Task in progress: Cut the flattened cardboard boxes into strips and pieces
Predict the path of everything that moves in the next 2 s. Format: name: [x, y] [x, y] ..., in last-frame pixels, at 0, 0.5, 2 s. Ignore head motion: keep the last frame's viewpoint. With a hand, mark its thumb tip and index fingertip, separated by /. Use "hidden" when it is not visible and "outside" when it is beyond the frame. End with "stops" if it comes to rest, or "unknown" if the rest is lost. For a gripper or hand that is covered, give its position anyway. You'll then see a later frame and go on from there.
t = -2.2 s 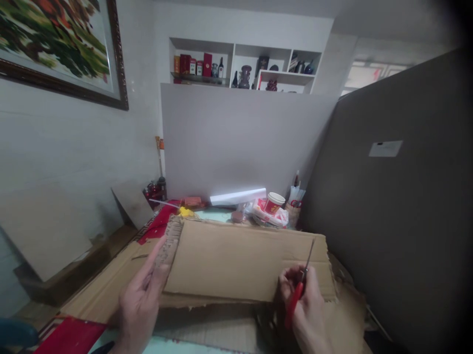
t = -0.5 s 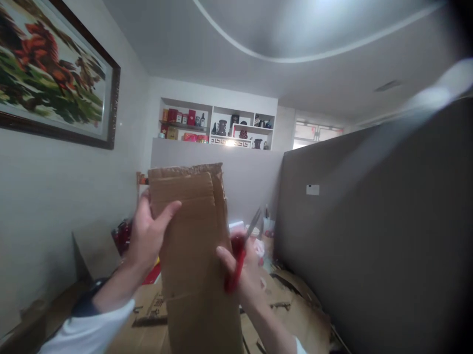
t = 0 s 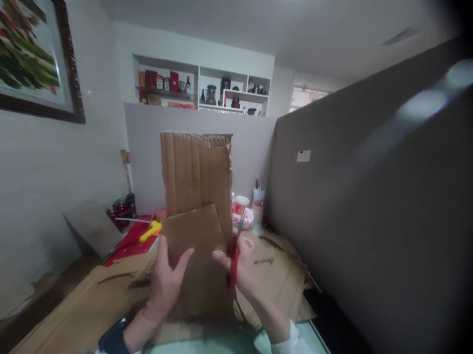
red-handled scissors: [236, 252] [244, 248] [265, 228]
long cardboard strip with frayed end: [197, 192] [217, 189] [254, 201]
shorter rectangular cardboard strip: [196, 264] [211, 251] [204, 265]
left hand: [188, 241]/[167, 224] [197, 280]/[185, 257] [182, 282]/[188, 269]
right hand: [213, 251]/[220, 232] [229, 237]/[237, 225] [252, 223]/[260, 223]

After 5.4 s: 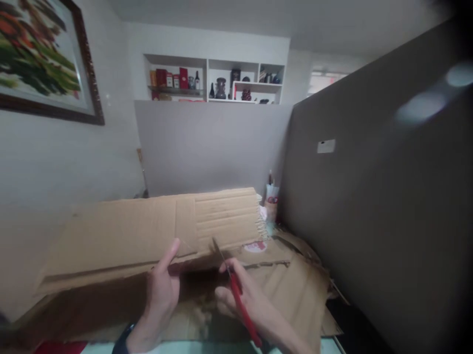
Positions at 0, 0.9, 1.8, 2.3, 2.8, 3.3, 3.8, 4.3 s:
red-handled scissors: [234, 282] [217, 292] [222, 287] [222, 286] [226, 287] [227, 296] [228, 289] [230, 292]
long cardboard strip with frayed end: [214, 224] [198, 218] [221, 231] [223, 232] [227, 235] [230, 243] [230, 236] [231, 241]
shorter rectangular cardboard strip: [126, 236] [118, 250] [144, 254] [145, 253] [143, 256] [144, 262] [156, 254] [156, 254]
left hand: [173, 240]/[173, 237] [170, 242]/[173, 237] [190, 251]/[191, 249] [190, 253]/[188, 247] [193, 256]/[195, 256] [199, 279]/[199, 269] [202, 257]/[204, 261] [197, 289]/[199, 273]
right hand: [216, 286]/[220, 276] [205, 304]/[202, 292] [206, 291]/[206, 289] [206, 289]/[210, 298] [209, 285]/[208, 294] [216, 282]/[213, 301] [215, 285]/[214, 288] [219, 275]/[210, 285]

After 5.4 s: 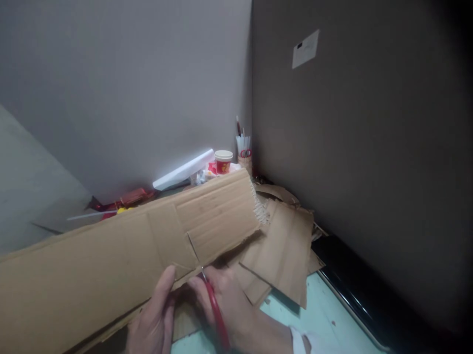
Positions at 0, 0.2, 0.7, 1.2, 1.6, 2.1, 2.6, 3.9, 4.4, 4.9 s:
red-handled scissors: [209, 290] [206, 284] [215, 266] [240, 245] [239, 252] [223, 282] [206, 297] [204, 299] [198, 322] [205, 311]
long cardboard strip with frayed end: [205, 221] [200, 218] [197, 207] [225, 186] [204, 197] [142, 282] [132, 305] [131, 301] [131, 310] [136, 307]
shorter rectangular cardboard strip: [96, 280] [86, 286] [103, 293] hidden hidden hidden hidden hidden hidden hidden
left hand: [173, 287]/[168, 273] [173, 264]/[178, 257] [168, 277]/[176, 259] unknown
right hand: [190, 274]/[185, 283] [188, 270]/[185, 280] [200, 261]/[206, 268] [224, 235]/[227, 252] [217, 246]/[221, 261] [198, 299]/[204, 286] [179, 311]/[191, 305] [196, 327]/[190, 313] [174, 345]/[185, 343] [194, 308]/[188, 299]

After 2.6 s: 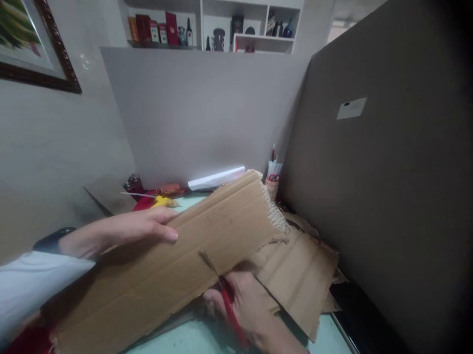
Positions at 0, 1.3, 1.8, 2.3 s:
red-handled scissors: [224, 289] [222, 290] [219, 303] [219, 303]
left hand: [179, 237]/[186, 219] [180, 249]/[190, 231] [175, 259]/[190, 231] [178, 259]/[195, 227]
right hand: [203, 289]/[208, 292] [212, 310]/[210, 296] [203, 308]/[204, 317] [211, 295]/[206, 287]

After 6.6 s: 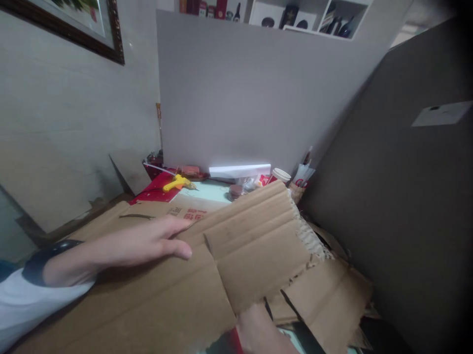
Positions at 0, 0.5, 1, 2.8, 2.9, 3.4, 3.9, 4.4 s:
red-handled scissors: hidden [233, 339] [309, 287] [273, 265] [233, 265] [229, 280] [230, 279] [234, 278]
long cardboard strip with frayed end: [188, 285] [169, 291] [128, 228] [220, 215] [212, 205] [191, 190] [206, 203] [215, 215]
left hand: [196, 252]/[202, 247] [193, 256]/[206, 247] [134, 191]/[155, 195] [227, 248]/[241, 246] [205, 225]/[222, 231] [184, 216]/[185, 211] [196, 228]/[193, 218] [215, 239]/[210, 238]

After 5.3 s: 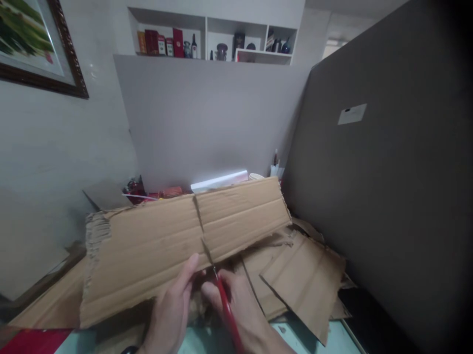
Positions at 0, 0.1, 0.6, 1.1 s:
right hand: [202, 286]/[211, 298] [201, 282]/[210, 297] [196, 278]/[202, 295] [199, 273]/[204, 298]

